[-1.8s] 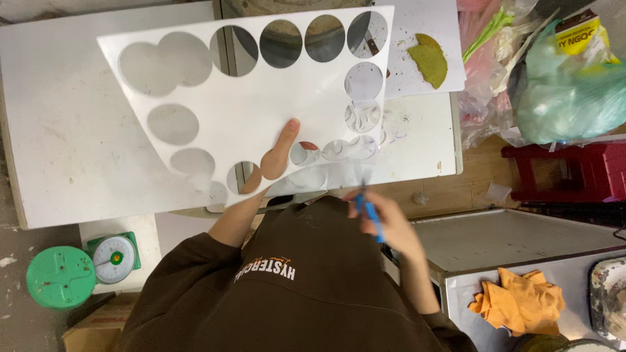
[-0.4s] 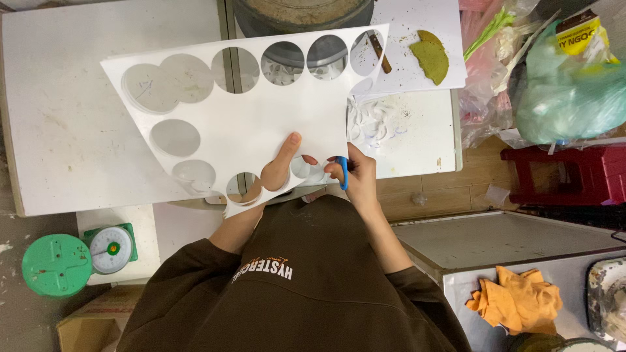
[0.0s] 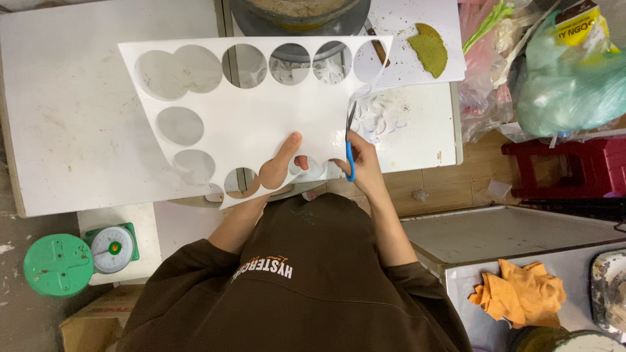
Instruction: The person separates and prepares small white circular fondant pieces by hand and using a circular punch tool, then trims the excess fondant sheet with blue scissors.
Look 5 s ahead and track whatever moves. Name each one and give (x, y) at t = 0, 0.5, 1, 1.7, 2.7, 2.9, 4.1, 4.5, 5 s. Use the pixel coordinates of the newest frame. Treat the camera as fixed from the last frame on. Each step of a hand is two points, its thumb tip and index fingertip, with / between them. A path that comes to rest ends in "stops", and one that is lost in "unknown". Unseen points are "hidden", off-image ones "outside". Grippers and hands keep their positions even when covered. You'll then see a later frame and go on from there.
white sheets with circular cutouts: (259, 119) (263, 130) (254, 135) (253, 109) (261, 119) (267, 125) (304, 139) (295, 139) (296, 146)
blue-handled scissors: (348, 141) (341, 163) (333, 146) (342, 157) (338, 155) (336, 157) (373, 142) (344, 173) (338, 153)
left hand: (298, 134)/(309, 152) (299, 144)/(307, 164) (278, 148)/(289, 164) (272, 143)/(263, 164) (279, 152)/(270, 168) (282, 158)/(273, 173) (303, 135)/(300, 138) (290, 130)/(271, 154) (292, 137)/(266, 159)
right hand: (330, 157)/(331, 137) (326, 146)/(324, 132) (324, 159)/(323, 157) (338, 178)/(340, 169) (329, 173)/(340, 169) (334, 173)/(337, 166) (339, 150)/(354, 142) (329, 164)/(327, 150) (328, 158)/(325, 150)

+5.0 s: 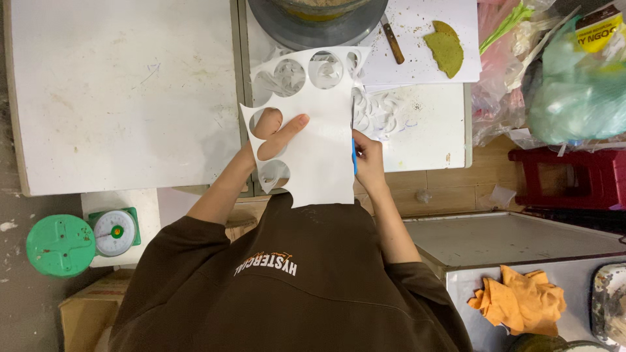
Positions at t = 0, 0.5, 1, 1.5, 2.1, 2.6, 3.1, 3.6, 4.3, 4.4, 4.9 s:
white sheets with circular cutouts: (309, 129) (320, 152) (346, 97) (312, 90) (313, 76) (310, 83) (303, 93) (305, 96) (292, 63) (299, 59) (304, 61)
blue-handled scissors: (353, 142) (399, 122) (436, 139) (386, 137) (362, 134) (358, 135) (360, 129) (367, 119) (373, 141) (374, 141) (381, 133)
left hand: (306, 119)/(277, 139) (326, 137)/(325, 140) (315, 142)/(311, 142) (339, 98)/(355, 110) (341, 85)/(352, 112) (337, 94)/(341, 123) (337, 103)/(342, 125) (339, 109)/(345, 128) (320, 96)/(318, 109) (318, 98)/(313, 108) (322, 106)/(321, 105)
right hand: (341, 145)/(340, 138) (360, 135)/(386, 122) (403, 112)/(428, 125) (357, 122)/(379, 122) (340, 149)/(347, 133) (343, 151)/(343, 138) (341, 135)/(342, 130) (361, 136)/(357, 131) (367, 158)/(361, 143) (368, 163)/(361, 147) (366, 151)/(373, 150)

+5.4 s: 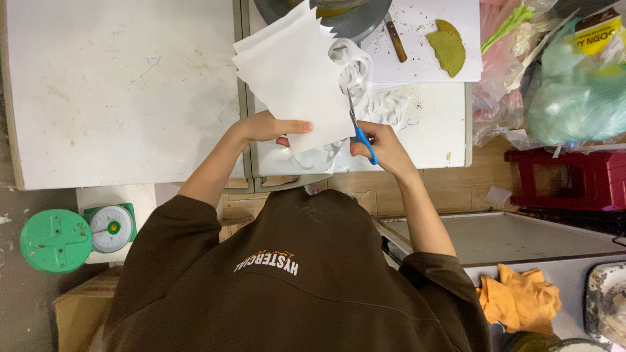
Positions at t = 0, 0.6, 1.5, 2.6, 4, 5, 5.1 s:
white sheets with circular cutouts: (295, 82) (293, 79) (296, 90) (304, 102) (313, 123) (277, 79) (273, 75)
blue-handled scissors: (358, 129) (362, 133) (383, 131) (344, 134) (349, 108) (363, 120) (367, 120)
left hand: (311, 125)/(309, 126) (308, 125)/(308, 128) (289, 82)/(287, 88) (297, 90)/(298, 95) (307, 107)/(310, 109) (266, 70)/(272, 75) (260, 69)/(266, 68)
right hand: (348, 151)/(354, 145) (350, 145)/(357, 144) (368, 150)/(377, 139) (336, 145)/(336, 125) (338, 122)/(338, 102) (334, 135)/(349, 118) (340, 132)/(355, 119)

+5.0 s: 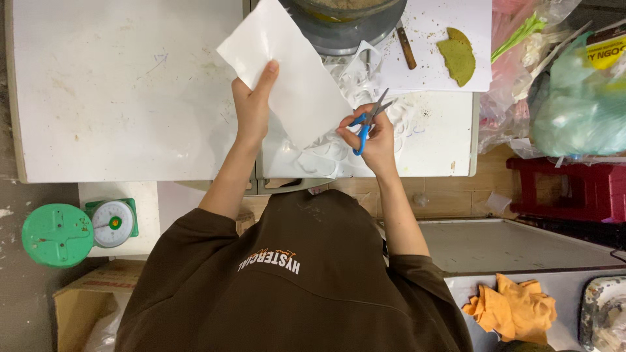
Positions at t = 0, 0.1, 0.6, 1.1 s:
white sheets with circular cutouts: (284, 72) (280, 69) (262, 56) (247, 41)
blue-handled scissors: (370, 119) (374, 119) (378, 103) (377, 80)
left hand: (273, 63)/(278, 69) (267, 61)/(272, 61) (245, 44)/(251, 39) (229, 36)/(230, 23)
right hand: (340, 133)/(356, 117) (346, 131)/(361, 118) (340, 128)/(360, 94) (371, 106)/(385, 72)

